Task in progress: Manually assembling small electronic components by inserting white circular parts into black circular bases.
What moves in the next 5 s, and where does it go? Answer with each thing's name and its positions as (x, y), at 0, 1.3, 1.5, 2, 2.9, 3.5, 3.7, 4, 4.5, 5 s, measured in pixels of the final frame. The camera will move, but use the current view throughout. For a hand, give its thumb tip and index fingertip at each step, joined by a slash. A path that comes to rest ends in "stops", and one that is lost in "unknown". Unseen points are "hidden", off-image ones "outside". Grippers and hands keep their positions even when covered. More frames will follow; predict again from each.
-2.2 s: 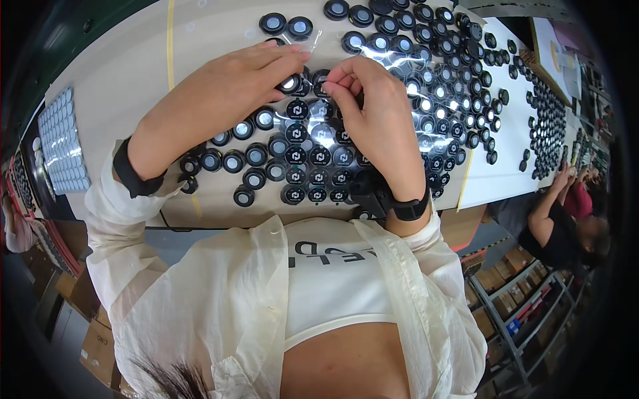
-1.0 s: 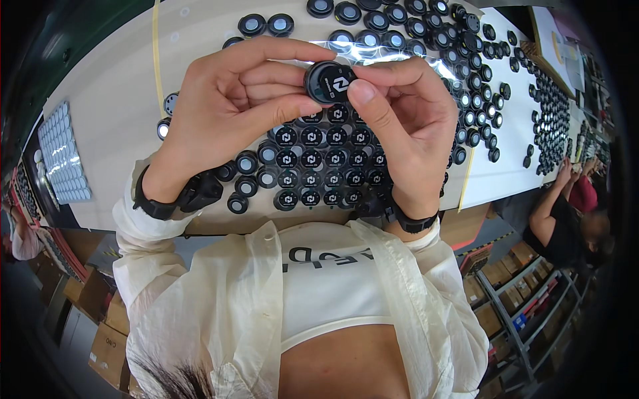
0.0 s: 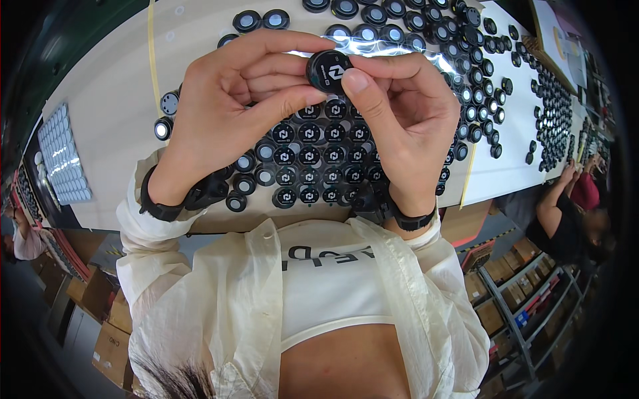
black circular base: (247, 21) (247, 21) (243, 19) (241, 32) (237, 71) (301, 64) (312, 62) (318, 67) (320, 67) (317, 58)
round black logo sticker: hidden (282, 83) (282, 83) (285, 84) (325, 95) (328, 74) (329, 67) (325, 68) (324, 67) (319, 58)
left hand: (308, 96)/(321, 43) outside (235, 27)/(253, 1) (229, 76)/(273, 51) (251, 95)/(258, 60) (298, 96)/(309, 33) (303, 91)/(309, 34) (305, 95)/(315, 40) (305, 93)/(315, 39) (302, 78)/(315, 31)
right hand: (342, 80)/(350, 68) (337, 92)/(335, 61) (325, 110)/(319, 84) (295, 88)/(298, 73) (339, 106)/(349, 91) (340, 85)/(341, 57) (338, 78)/(343, 57) (336, 77)/(339, 62) (336, 75)/(340, 61) (331, 71)/(332, 46)

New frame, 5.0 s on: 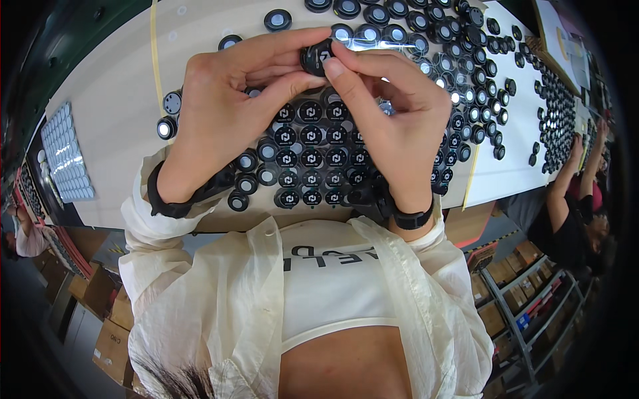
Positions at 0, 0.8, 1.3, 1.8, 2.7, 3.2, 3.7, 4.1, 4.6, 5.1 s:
clear sheet of round logo stickers: (346, 127) (346, 127) (350, 123) (352, 127) (349, 116) (355, 134) (351, 145) (355, 170) (360, 199) (402, 173)
left hand: (305, 78)/(318, 32) outside outside (289, 144)/(306, 79) (266, 130)/(264, 115) (274, 158)/(277, 114) (293, 155)/(314, 74) (279, 181)/(286, 122) (282, 197)/(286, 136) (315, 210)/(334, 132)
right hand: (333, 71)/(334, 46) (362, 126)/(352, 83) (375, 151)/(368, 104) (350, 154)/(368, 90) (383, 116)/(398, 98) (385, 132)/(400, 116) (375, 141)/(392, 125) (378, 171)/(395, 153) (382, 185)/(385, 153) (430, 180)/(457, 103)

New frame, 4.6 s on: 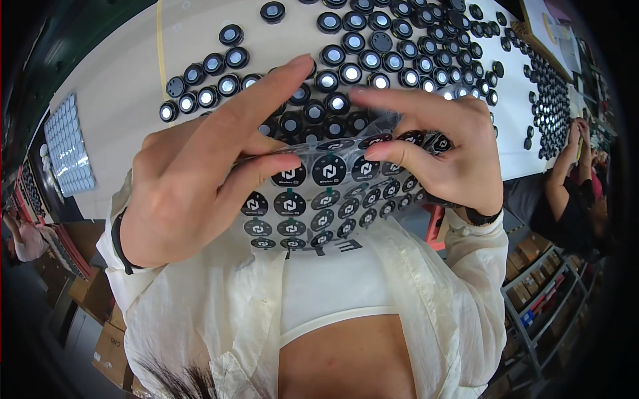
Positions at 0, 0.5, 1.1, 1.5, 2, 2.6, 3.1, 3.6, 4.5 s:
clear sheet of round logo stickers: (349, 160) (386, 126) (366, 128) (350, 93) (346, 98) stops
black circular base: (355, 195) (355, 195) (355, 195) (355, 195) (341, 153) (306, 65) (312, 54) (301, 53) (311, 55)
round black logo sticker: hidden hidden (339, 113) (376, 98) (431, 78) (342, 57) (322, 52) (332, 47) (314, 51)
left hand: (274, 159)/(276, 90) (306, 167)/(315, 76) (313, 136)/(338, 75) (316, 105)/(333, 45) (350, 210)/(356, 202) (303, 92)/(302, 40) (297, 74)/(302, 25) (305, 74)/(305, 27) (306, 81)/(308, 28)
right hand: (371, 145)/(371, 116) (417, 139)/(430, 58) (352, 112)/(349, 85) (383, 121)/(382, 109) (443, 89)/(446, 72) (359, 61)/(370, 23) (340, 58)/(346, 45) (345, 55)/(353, 37) (328, 57)/(336, 44)

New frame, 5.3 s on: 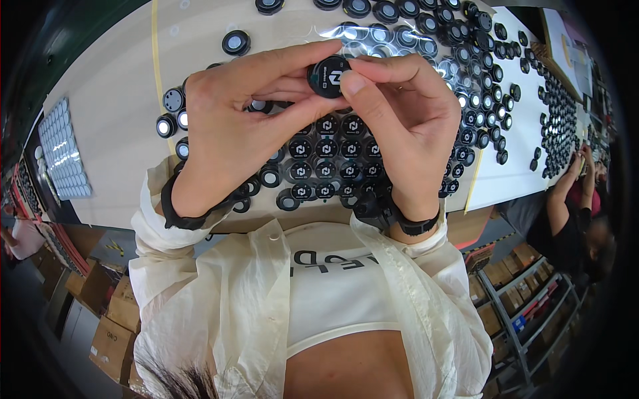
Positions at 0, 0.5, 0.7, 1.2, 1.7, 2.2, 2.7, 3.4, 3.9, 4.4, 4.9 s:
black circular base: (329, 77) (284, 0) hidden hidden hidden hidden hidden hidden hidden hidden hidden
round black logo sticker: (333, 77) outside hidden hidden hidden hidden hidden hidden hidden hidden hidden
black circular base: (269, 4) (269, 4) (269, 4) outside (285, 67) (292, 64) (320, 72) (324, 74) (320, 67) hidden hidden
round black logo sticker: hidden (327, 98) (327, 98) (326, 97) (325, 104) (366, 108) (334, 81) (330, 76) (323, 67) hidden hidden
left hand: (322, 104)/(329, 44) (256, 20)/outside outside (254, 10)/outside (278, 75)/(309, 42) (279, 101)/(286, 28) (312, 105)/(316, 45) (319, 99)/(318, 42) (321, 88)/(322, 41) outside (257, 41)/(229, 27)
right hand: (348, 86)/(353, 71) (341, 72)/(340, 44) (334, 83)/(332, 53) (333, 105)/(329, 81) (339, 105)/(340, 94) (372, 117)/(390, 86) (347, 92)/(357, 71) (346, 89)/(359, 74) (338, 78)/(344, 63) (363, 72)/(358, 45) (318, 101)/(314, 74)

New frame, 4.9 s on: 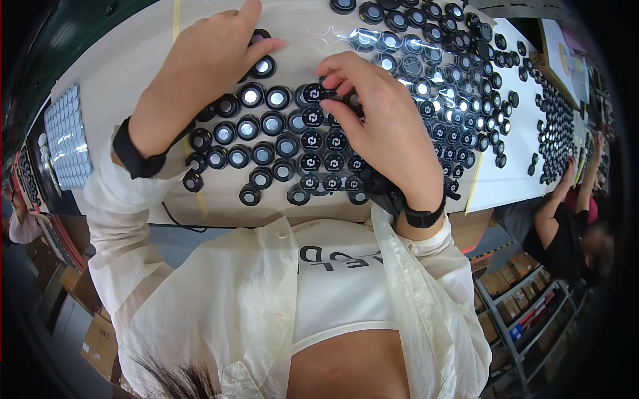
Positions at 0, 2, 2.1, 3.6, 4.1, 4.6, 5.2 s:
black circular base: (259, 40) (348, 72) (348, 73) hidden hidden hidden hidden
round black logo sticker: (313, 94) (352, 73) (352, 73) hidden hidden hidden hidden
black circular base: (342, 4) (342, 4) (342, 4) (333, 4) (359, 46) (383, 95) (369, 74)
round black logo sticker: hidden hidden hidden (384, 101) (384, 101) (443, 115) (390, 85)
left hand: (275, 42)/(249, 27) (323, 95)/(335, 44) (323, 96)/(335, 44) (332, 7)/outside (340, 94)/(372, 77) (351, 105)/(398, 78) (347, 92)/(370, 49)
right hand: (332, 101)/(329, 75) (366, 83)/(373, 70) (366, 83)/(373, 70) (372, 107)/(372, 82) (391, 103)/(394, 90) (435, 126)/(446, 113) (405, 92)/(407, 75)

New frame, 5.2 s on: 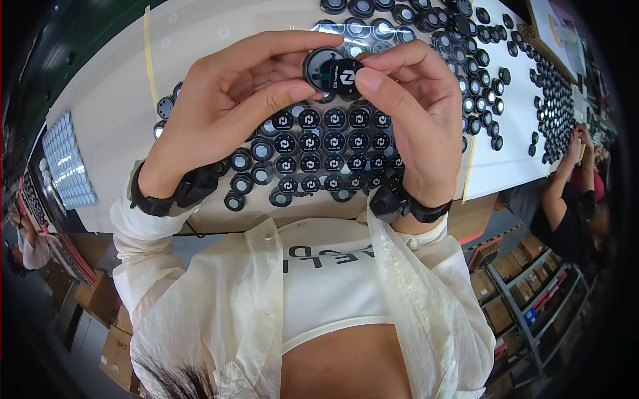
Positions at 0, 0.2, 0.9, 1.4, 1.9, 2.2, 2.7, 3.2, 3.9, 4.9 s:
black circular base: (323, 69) (328, 76) (326, 79) (312, 41) hidden hidden hidden hidden hidden hidden
round black logo sticker: (345, 77) (338, 77) (332, 79) (315, 41) hidden hidden hidden hidden hidden hidden
round black logo sticker: hidden hidden hidden hidden (386, 98) (375, 95) (383, 97) (374, 119) (363, 80) (359, 67)
left hand: (302, 91)/(324, 42) (302, 96)/(327, 47) (302, 103)/(331, 51) (293, 56)/(314, 19) outside outside (357, 2)/outside (337, 84)/(359, 63) (324, 94)/(339, 32) (331, 89)/(354, 43)
right hand: (363, 82)/(366, 62) (358, 80)/(359, 64) (351, 82)/(349, 67) (331, 84)/(324, 49) (416, 90)/(416, 60) (394, 102)/(395, 81) (390, 96)/(391, 86) (391, 122)/(393, 113) (379, 89)/(385, 70) (376, 76)/(382, 65)

